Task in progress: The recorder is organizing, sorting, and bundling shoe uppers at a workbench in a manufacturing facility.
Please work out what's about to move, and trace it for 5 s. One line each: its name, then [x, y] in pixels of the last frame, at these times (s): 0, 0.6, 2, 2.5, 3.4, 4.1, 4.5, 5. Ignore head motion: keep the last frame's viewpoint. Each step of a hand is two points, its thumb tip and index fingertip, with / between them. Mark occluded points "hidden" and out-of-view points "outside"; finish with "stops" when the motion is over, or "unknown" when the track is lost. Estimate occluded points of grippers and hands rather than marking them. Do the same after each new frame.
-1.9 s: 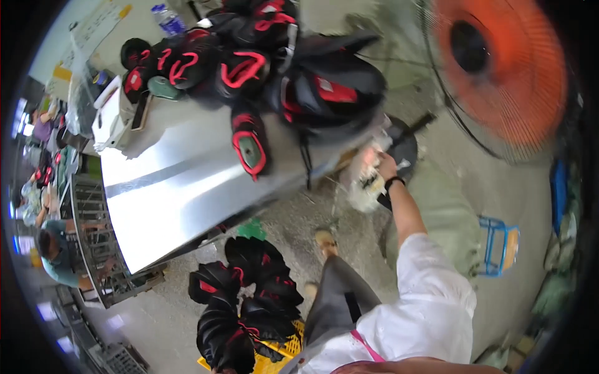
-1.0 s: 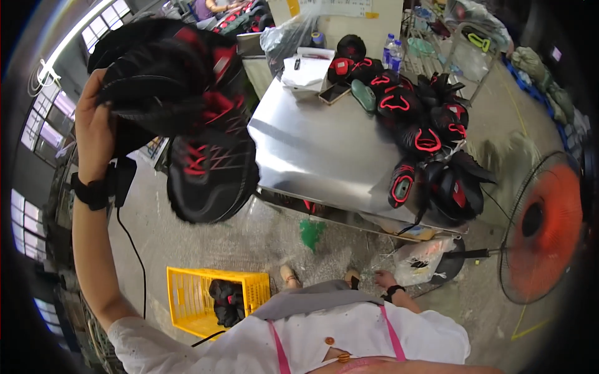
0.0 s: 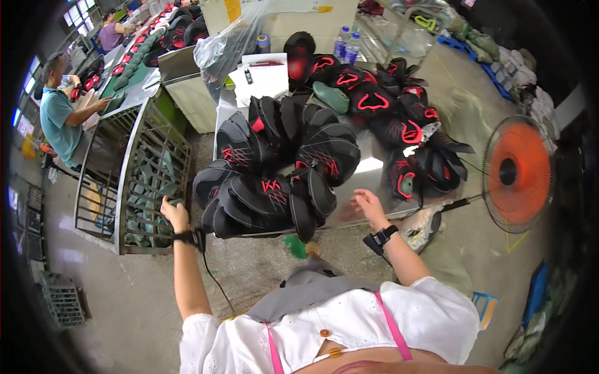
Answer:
stack of black and red shoe uppers: [320, 159] [314, 156] [343, 167] [340, 186] [343, 191] [343, 200] [342, 201] [341, 194]
stack of black and red shoe uppers: [241, 182] [228, 187] [262, 169] [250, 164] [253, 195] [244, 191] [242, 192] [242, 187]
left hand: [177, 204]/[166, 194] [215, 218]/[197, 201] [235, 201]/[230, 193] [235, 220]/[232, 203] [236, 232]/[235, 222] [230, 232]/[230, 227] [228, 235]/[228, 230] [229, 231]/[229, 225]
right hand: [358, 196]/[354, 191] [305, 213]/[303, 209] [329, 204]/[314, 190] [333, 118]/[331, 113] [312, 118]/[309, 101] [314, 115]/[313, 87] [314, 115]/[316, 88] [319, 106]/[324, 91]

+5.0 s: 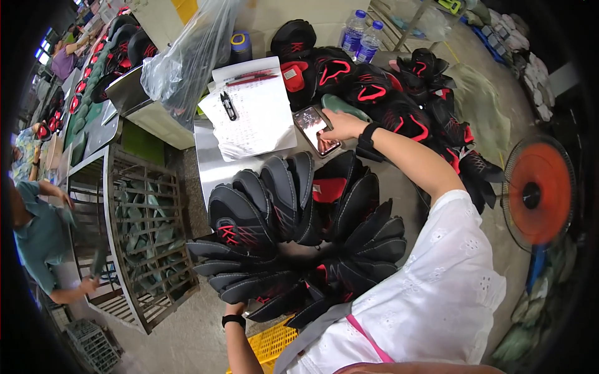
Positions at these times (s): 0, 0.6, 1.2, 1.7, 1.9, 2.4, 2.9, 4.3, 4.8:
stack of black and red shoe uppers: [358, 224] [361, 221] [367, 222] [356, 202] [363, 205] [362, 220] [364, 217] [370, 217] [367, 194]
stack of black and red shoe uppers: [243, 234] [243, 232] [247, 239] [243, 235] [247, 243] [252, 261] [264, 245] [248, 239] [250, 222]
left hand: [247, 295]/[244, 285] [242, 285]/[233, 272] [310, 309]/[283, 296] [276, 295]/[250, 283] [282, 299]/[260, 288] [275, 252]/[274, 234] [260, 184]/[265, 175] [299, 219]/[294, 214] [302, 202]/[299, 202]
right hand: [325, 137]/[327, 109] [346, 304]/[323, 286] [342, 295]/[328, 272] [359, 266]/[341, 261] [357, 275]/[337, 260] [325, 216]/[308, 202] [344, 214]/[335, 207] [327, 202]/[333, 192] [313, 188]/[313, 181]

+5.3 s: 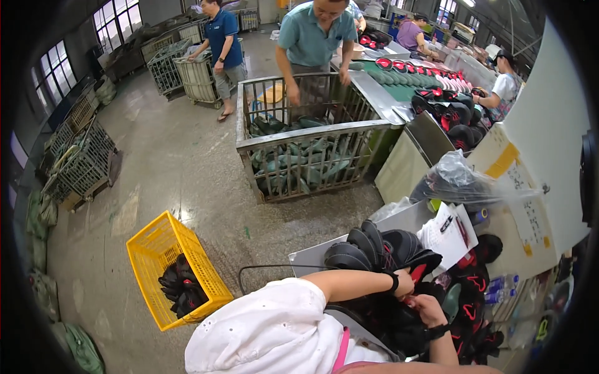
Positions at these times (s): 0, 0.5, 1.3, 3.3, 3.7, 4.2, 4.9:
stack of black and red shoe uppers: [402, 327] [405, 327] [381, 336] [425, 346] [405, 346] [411, 355] [412, 353]
stack of black and red shoe uppers: [374, 254] [382, 254] [373, 254] [392, 259] [390, 268] [380, 262] [391, 276]
white tie string: hidden hidden hidden [357, 228] [332, 339] stops
left hand: [399, 300]/[402, 296] [405, 294]/[405, 291] [408, 286]/[401, 283] [415, 263]/[414, 263] [375, 332]/[395, 320] [344, 334]/[358, 331] [427, 325]/[436, 299]
right hand: [418, 299]/[416, 303] [441, 283]/[426, 292] [411, 300]/[415, 301] [346, 289]/[368, 274] [345, 357]/[380, 372] outside [371, 368]/outside

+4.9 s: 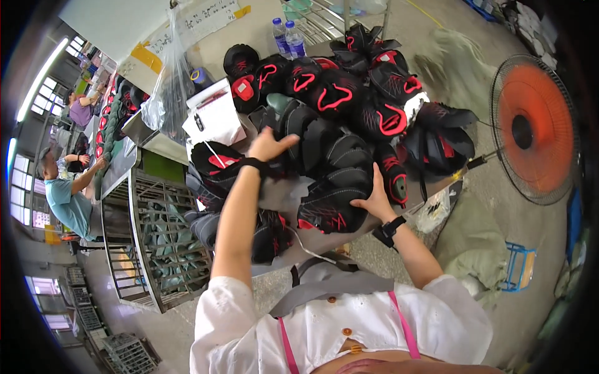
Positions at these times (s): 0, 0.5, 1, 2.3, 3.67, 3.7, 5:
stack of black and red shoe uppers: [335, 164] [335, 165] [146, 215] [97, 122] [139, 102] [142, 100] hidden
stack of black and red shoe uppers: [225, 206] [225, 206] hidden hidden hidden hidden [208, 204]
white tie string: [304, 248] [304, 248] [304, 248] hidden hidden hidden [308, 265]
left hand: [305, 145]/[281, 131] [321, 165]/[312, 151] [147, 259]/[130, 248] [99, 136]/[99, 134] [148, 97]/[148, 92] [150, 95]/[150, 89] [185, 148]/[194, 144]
right hand: [359, 203]/[381, 164] [362, 207]/[380, 163] [222, 277]/[235, 232] [115, 128]/[101, 107] [137, 112]/[137, 105] [138, 112]/[140, 104] [269, 273]/[279, 266]

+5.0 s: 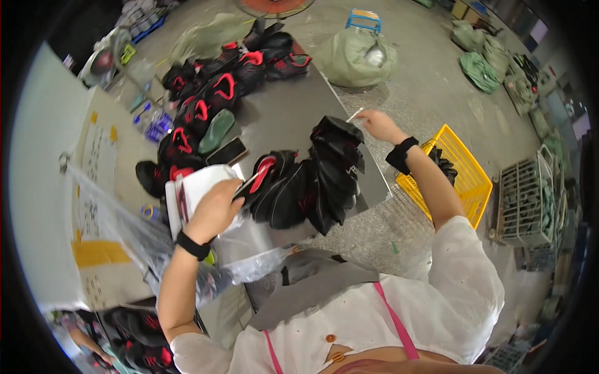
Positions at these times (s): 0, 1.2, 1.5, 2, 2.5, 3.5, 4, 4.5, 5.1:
stack of black and red shoe uppers: [309, 187] [383, 218] [477, 356] [504, 320] [490, 341] outside hidden hidden hidden
white tie string: [354, 115] [409, 113] [521, 340] [484, 344] hidden hidden hidden hidden hidden
left hand: [238, 202]/[236, 183] [383, 280]/[381, 274] [486, 349]/[482, 346] [500, 299]/[501, 298] [495, 312]/[494, 313] outside unknown
right hand: [366, 121]/[358, 114] [357, 59]/[359, 63] [478, 347]/[473, 334] [490, 357]/[493, 350] [490, 363]/[487, 360] outside unknown

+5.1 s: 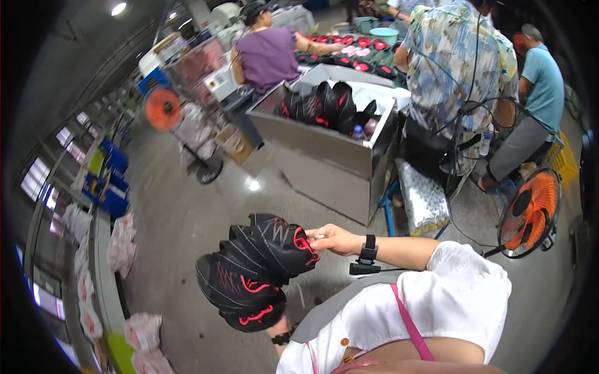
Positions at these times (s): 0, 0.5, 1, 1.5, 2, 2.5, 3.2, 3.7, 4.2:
stack of black and red shoe uppers: [253, 266] [289, 52] [323, 64] [333, 74] hidden hidden hidden hidden hidden
white tie string: [316, 237] [346, 78] [349, 81] [352, 109] [356, 197] outside hidden hidden hidden
left hand: [275, 298]/[261, 287] [252, 82]/[260, 76] [299, 63]/[305, 62] [313, 78]/[318, 72] [340, 139]/[346, 142] [482, 373]/[485, 372] unknown
right hand: [314, 245]/[315, 250] [343, 81]/[346, 83] [345, 84]/[349, 86] [330, 91]/[333, 92] [380, 334]/[380, 300] outside unknown

